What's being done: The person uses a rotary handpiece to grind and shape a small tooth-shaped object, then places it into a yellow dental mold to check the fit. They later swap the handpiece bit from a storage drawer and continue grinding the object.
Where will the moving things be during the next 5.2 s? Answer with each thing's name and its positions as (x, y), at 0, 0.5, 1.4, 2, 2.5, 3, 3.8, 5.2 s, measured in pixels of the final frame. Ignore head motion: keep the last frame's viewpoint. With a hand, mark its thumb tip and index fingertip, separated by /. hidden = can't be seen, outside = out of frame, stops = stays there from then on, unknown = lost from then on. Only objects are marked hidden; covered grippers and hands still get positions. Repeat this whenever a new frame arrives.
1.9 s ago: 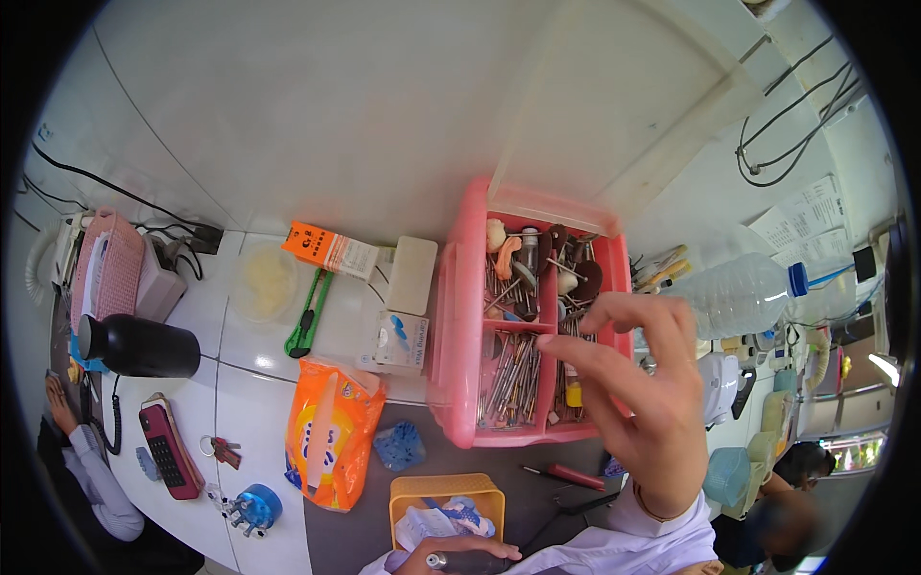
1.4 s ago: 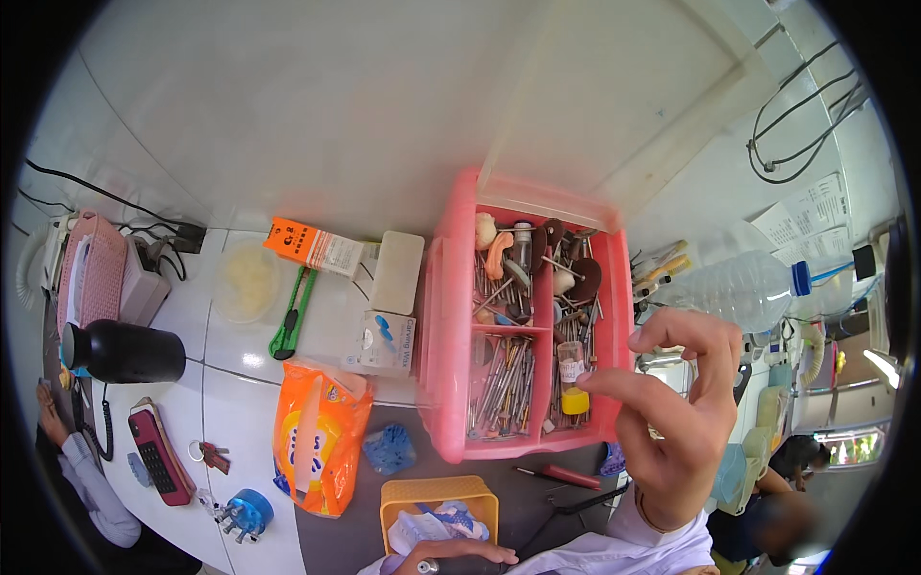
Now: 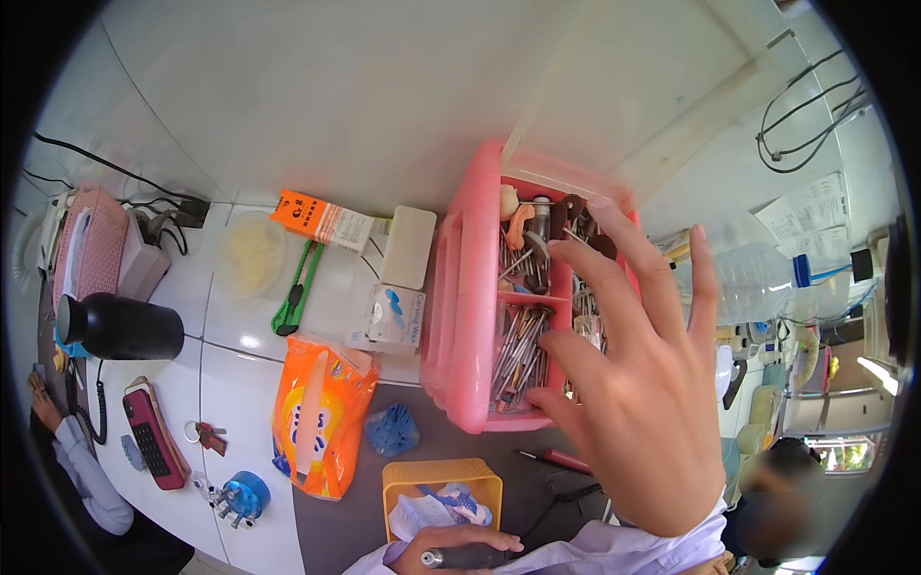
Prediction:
black rotary handpiece: (468, 556) outside outside outside outside outside outside (531, 568)
thin pointed metal bur: hidden (624, 443) (627, 536) (599, 520) (594, 519) (589, 518) (589, 518) (596, 574)
left hand: outside/(503, 547) outside outside outside outside outside outside outside
right hand: (582, 376)/(594, 370) (640, 409)/(648, 408) (624, 532)/(627, 528) (588, 500)/(595, 498) (565, 464)/(570, 462) (621, 482)/(627, 468) (635, 538)/(641, 529) (604, 557)/(605, 562)

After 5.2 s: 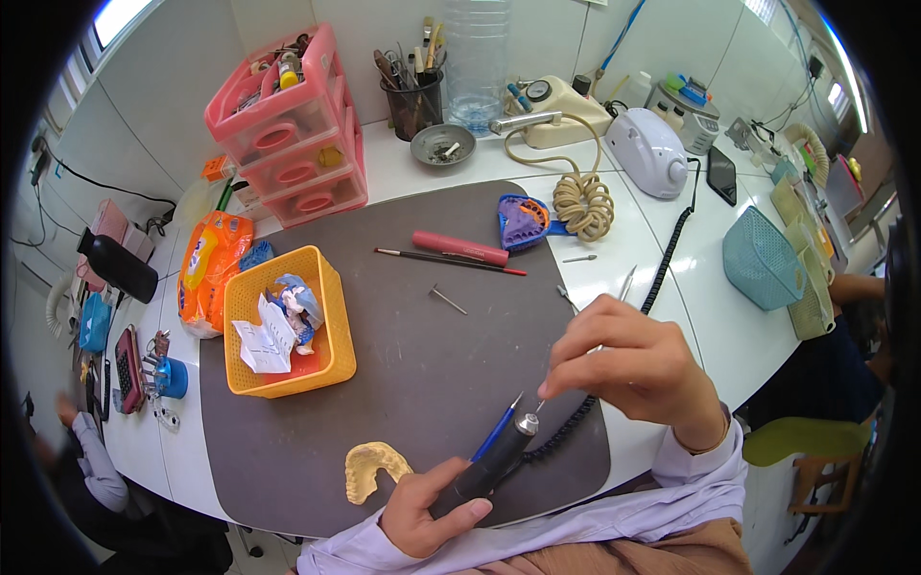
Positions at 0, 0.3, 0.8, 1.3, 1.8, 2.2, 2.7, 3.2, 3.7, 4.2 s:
black rotary handpiece: (485, 467) (492, 469) (494, 473) (484, 464) (558, 504) (608, 465) (745, 374) (690, 451) (681, 427) (632, 397)
small ivory tooth-shaped piece: hidden hidden hidden hidden hidden hidden hidden hidden (373, 441) (426, 396)
thin pointed metal bur: (541, 404) (545, 415) (554, 426) (529, 391) (617, 452) (667, 381) (720, 286) (684, 366) (643, 344) (517, 311)
left hand: (486, 505)/(478, 492) (491, 505)/(483, 492) (495, 510)/(483, 492) (503, 514)/(483, 493) (556, 533)/(549, 497) (611, 526)/(587, 472) (463, 503)/(445, 493) (349, 467)/(332, 445) (368, 442)/(362, 428) (417, 414)/(420, 386)
right hand: (577, 388)/(563, 380) (578, 407)/(555, 403) (567, 432)/(559, 415) (551, 451)/(533, 391) (525, 541)/(520, 493) (595, 476)/(583, 474) (773, 377)/(737, 310) (687, 414)/(696, 394) (664, 413)/(671, 369) (572, 410)/(549, 338)

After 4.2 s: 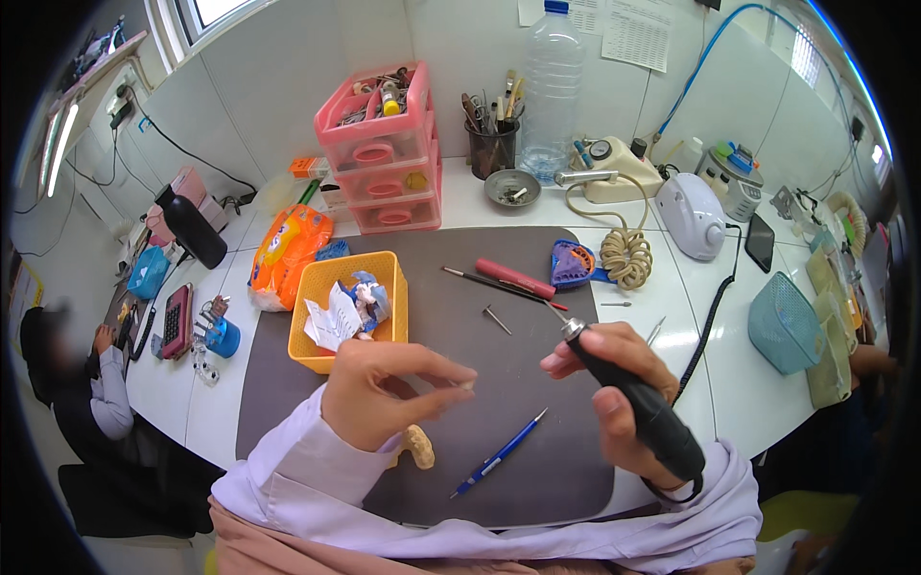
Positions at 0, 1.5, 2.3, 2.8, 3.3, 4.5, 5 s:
black rotary handpiece: (636, 400) (565, 441) (587, 411) (575, 424) (576, 434) stops
small ivory tooth-shaped piece: (469, 385) (489, 406) (481, 404) (484, 408) (484, 414) stops
thin pointed metal bur: (555, 312) (515, 400) (517, 383) (501, 409) (497, 421) (496, 422) (494, 429)
left hand: (458, 399)/(466, 376) (472, 415)/(482, 400) (470, 416)/(475, 396) (469, 421)/(467, 381) (468, 441)/(472, 387) (467, 443)/(473, 396) (467, 442)/(473, 396)
right hand: (586, 404)/(577, 343) (523, 471)/(514, 441) (536, 430)/(537, 389) (517, 445)/(531, 398) (510, 454)/(523, 411) (511, 455)/(519, 415) (515, 460)/(518, 418)

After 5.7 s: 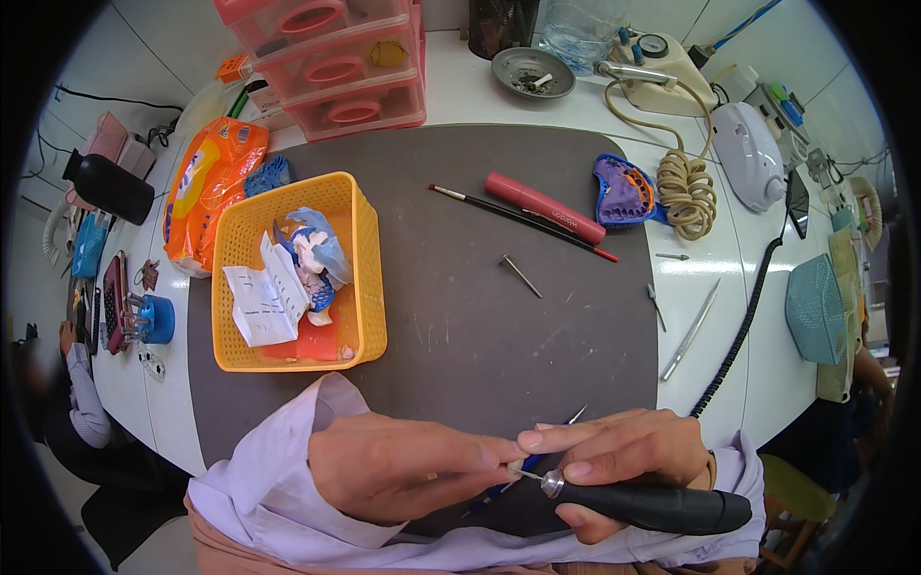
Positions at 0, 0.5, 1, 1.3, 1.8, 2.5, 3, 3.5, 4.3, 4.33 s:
small ivory tooth-shaped piece: (515, 467) (515, 472) (514, 472) (516, 468) (514, 471) (513, 472) (513, 472) (511, 472) (500, 447) (499, 446)
thin pointed metal bur: (530, 474) (531, 479) (526, 482) (531, 473) (531, 475) (531, 478) (530, 482) (527, 484) (547, 464) (546, 463)
left hand: (491, 488)/(508, 454) (488, 492)/(507, 462) (482, 492)/(505, 462) (484, 494)/(505, 457) (480, 491)/(502, 453) (486, 492)/(500, 450) (486, 495)/(497, 463) (479, 491)/(501, 450) (483, 460)/(496, 436) (482, 462)/(493, 437)
right hand: (553, 515)/(570, 478) (551, 520)/(572, 480) (553, 520)/(570, 479) (552, 516)/(570, 473) (553, 512)/(569, 473) (557, 513)/(571, 475) (558, 515)/(571, 479) (552, 520)/(567, 479) (565, 515)/(598, 464) (564, 516)/(596, 464)

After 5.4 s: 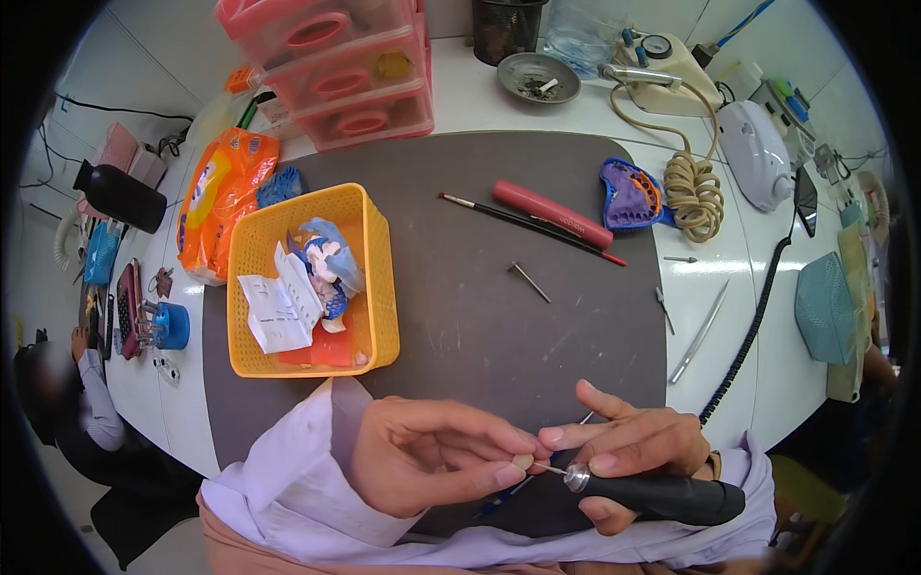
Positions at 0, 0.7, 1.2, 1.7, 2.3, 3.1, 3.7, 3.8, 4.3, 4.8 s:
small ivory tooth-shaped piece: (522, 461) (532, 466) (531, 471) (532, 468) (532, 471) (532, 475) (531, 477) (532, 480) stops
thin pointed metal bur: (550, 469) (554, 470) (552, 476) (552, 479) (553, 480) (552, 485) (555, 481) (551, 485) stops
left hand: (502, 476)/(522, 448) (508, 483)/(533, 454) (507, 487)/(532, 455) (507, 488)/(535, 455) (506, 491)/(533, 458) (507, 494)/(533, 459) (508, 493)/(532, 462) (505, 493)/(532, 466) (505, 496)/(536, 468) (506, 497)/(538, 472)

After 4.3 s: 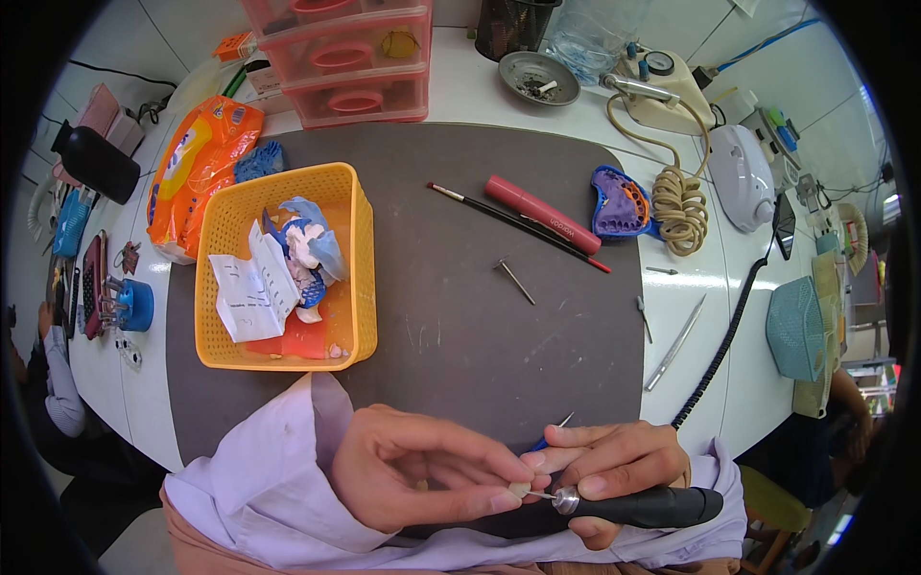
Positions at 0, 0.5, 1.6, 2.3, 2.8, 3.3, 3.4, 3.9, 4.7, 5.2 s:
right hand: (558, 526)/(588, 480) (561, 519)/(596, 475) (554, 520)/(591, 476) (570, 513)/(597, 472) (576, 513)/(598, 471) (562, 518)/(591, 470) (561, 514)/(589, 470) (572, 508)/(592, 468) (563, 511)/(586, 471) (573, 508)/(590, 476)

